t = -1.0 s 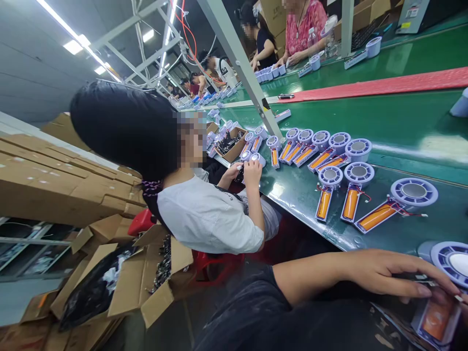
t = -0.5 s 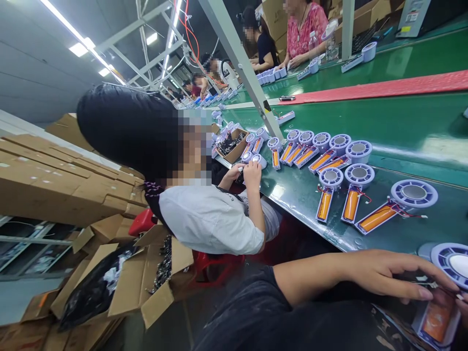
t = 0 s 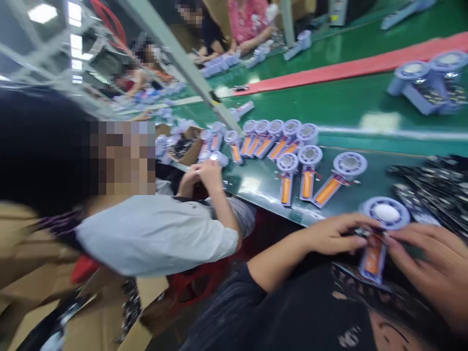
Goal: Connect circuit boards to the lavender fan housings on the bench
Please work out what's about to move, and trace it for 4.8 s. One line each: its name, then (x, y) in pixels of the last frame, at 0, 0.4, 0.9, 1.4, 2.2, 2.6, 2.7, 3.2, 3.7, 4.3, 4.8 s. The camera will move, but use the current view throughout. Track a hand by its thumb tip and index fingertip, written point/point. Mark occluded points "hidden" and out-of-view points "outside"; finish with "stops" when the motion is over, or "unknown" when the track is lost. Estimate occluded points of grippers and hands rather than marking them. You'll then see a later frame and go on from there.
lavender fan housing with orange battery: (380, 234) (383, 232) (385, 230) (383, 229) (382, 225) (380, 226) (380, 227) (385, 233) (381, 226) (385, 232) (384, 231)
narrow black circuit board: hidden (361, 229) (365, 233) (367, 237) (379, 248) (383, 254) (383, 255) hidden hidden hidden hidden
left hand: (373, 246)/(383, 229) (368, 231)/(359, 222) (374, 239)/(358, 223) (374, 237)/(360, 231) (373, 234)/(365, 233) (381, 240)/(367, 234) (382, 241)/(369, 235) (383, 264)/(387, 258) (385, 264)/(384, 270) (376, 242)/(376, 239) (377, 242)/(374, 242)
right hand: (382, 237)/(385, 241) (389, 239)/(387, 241) (386, 240)/(384, 241) (377, 234)/(378, 242) (380, 233)/(379, 238) (384, 237)/(382, 243) (383, 237)/(382, 243) (404, 241)/(390, 234) (384, 240)/(380, 250) (387, 244)/(383, 250) (388, 240)/(387, 246)

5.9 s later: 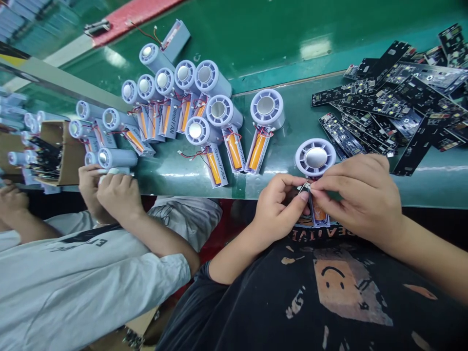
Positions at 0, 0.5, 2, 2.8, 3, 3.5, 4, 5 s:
lavender fan housing with orange battery: (316, 176) (315, 177) (319, 174) (325, 169) (319, 172) (322, 172) (331, 177) (337, 181)
narrow black circuit board: (304, 193) (302, 200) (332, 209) (333, 200) (335, 198) (346, 196) (364, 187) (369, 189)
left hand: (311, 193)/(304, 185) (310, 199)/(311, 191) (306, 191)/(316, 190) (311, 178)/(315, 176) (311, 180)/(313, 178) (308, 173)/(353, 143) (326, 184)/(334, 138) (330, 175)/(333, 175)
right hand: (315, 184)/(318, 193) (311, 185)/(315, 192) (319, 213)/(329, 222) (316, 198)/(332, 210) (320, 198)/(334, 211) (332, 197)/(327, 188) (354, 190)/(345, 173) (365, 190)/(353, 178)

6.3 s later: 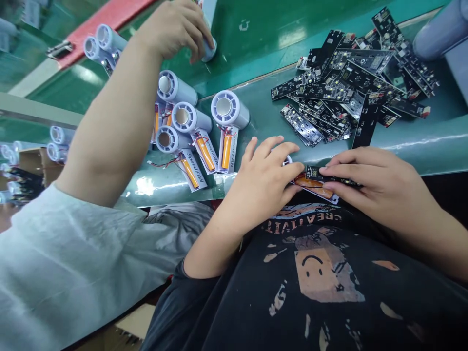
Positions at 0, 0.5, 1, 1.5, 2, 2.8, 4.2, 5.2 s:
lavender fan housing with orange battery: (304, 179) (305, 182) (292, 179) (290, 176) (298, 180) (285, 177) (290, 179) (292, 180)
narrow black circuit board: (331, 177) (330, 179) (311, 185) (312, 180) (321, 184) (317, 184) (307, 180) (314, 186)
left hand: (295, 184)/(302, 174) (296, 173)/(301, 173) (283, 177)/(300, 166) (284, 178)/(298, 167) (288, 171)/(293, 175) (289, 196)/(287, 179) (282, 177)/(294, 168) (286, 173)/(297, 169)
right hand: (326, 180)/(316, 176) (325, 184)/(314, 179) (315, 192)/(306, 187) (317, 187)/(309, 180) (322, 190)/(315, 185) (320, 189)/(312, 182) (303, 189)/(300, 186) (311, 195)/(306, 196)

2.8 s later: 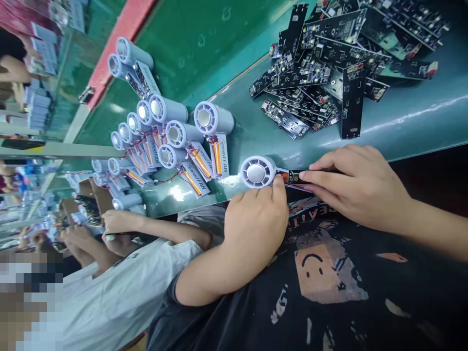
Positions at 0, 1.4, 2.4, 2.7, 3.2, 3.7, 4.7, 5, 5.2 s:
lavender fan housing with orange battery: (272, 175) (263, 182) (275, 181) (273, 185) (271, 183) (270, 181) (281, 181) (286, 179) (338, 152)
narrow black circuit board: (306, 178) (274, 184) (294, 187) (288, 188) (282, 184) (290, 182) (301, 184) (303, 185) (391, 164)
left hand: (279, 194)/(277, 177) (270, 175)/(282, 164) (273, 171)/(285, 165) (273, 186)/(287, 166) (281, 180)/(287, 170) (284, 180)/(288, 170) (294, 184)/(297, 172) (293, 186)/(299, 162) (272, 185)/(251, 148)
right hand: (308, 183)/(301, 177) (290, 186)/(289, 182) (299, 190)/(297, 191) (295, 188)/(292, 186) (289, 185)/(293, 184) (311, 190)/(304, 171) (326, 188)/(329, 184) (306, 187)/(306, 171) (356, 166)/(360, 147)

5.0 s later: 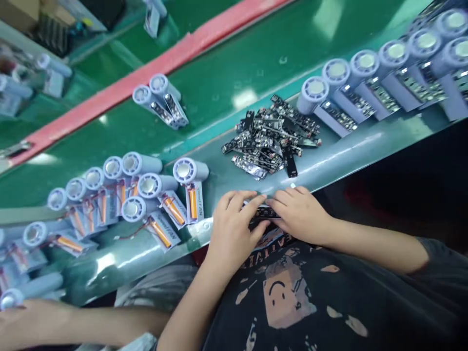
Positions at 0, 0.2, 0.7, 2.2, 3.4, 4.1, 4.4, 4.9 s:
lavender fan housing with orange battery: (254, 210) (278, 187) (311, 120) (320, 89) (319, 100) stops
narrow black circuit board: (266, 212) (303, 190) (329, 128) (334, 102) (337, 112) (330, 109) stops
lavender fan housing with orange battery: (192, 185) (192, 185) (192, 185) (192, 185) (192, 185) (194, 183) (228, 199) (237, 211)
left hand: (262, 216)/(262, 196) (244, 218)/(227, 190) (298, 196)/(304, 176) (314, 130)/(312, 104) (208, 233)/(213, 225) (196, 203)/(194, 191) (243, 225)/(231, 210) (234, 215)/(237, 215)
right hand: (273, 216)/(270, 202) (298, 194)/(297, 182) (323, 133)/(325, 128) (329, 110)/(333, 107) (333, 122)/(332, 115) (302, 186)/(297, 187) (257, 214)/(255, 208) (244, 217)/(237, 218)

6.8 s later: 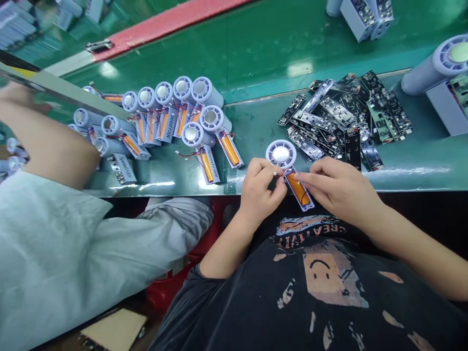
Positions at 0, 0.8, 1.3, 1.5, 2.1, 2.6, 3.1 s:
lavender fan housing with orange battery: (288, 172) (285, 182) (286, 187) (288, 187) stops
left hand: (277, 177)/(283, 178) (279, 191)/(281, 195) (268, 190)/(271, 194) (261, 186)/(265, 188) (257, 168)/(271, 166) (288, 138)/(296, 134) (294, 149)/(300, 151)
right hand: (306, 182)/(295, 179) (295, 188)/(286, 189) (297, 188)/(288, 190) (299, 188)/(288, 189) (298, 193)/(287, 195) (300, 192)/(287, 194) (296, 194)/(283, 198)

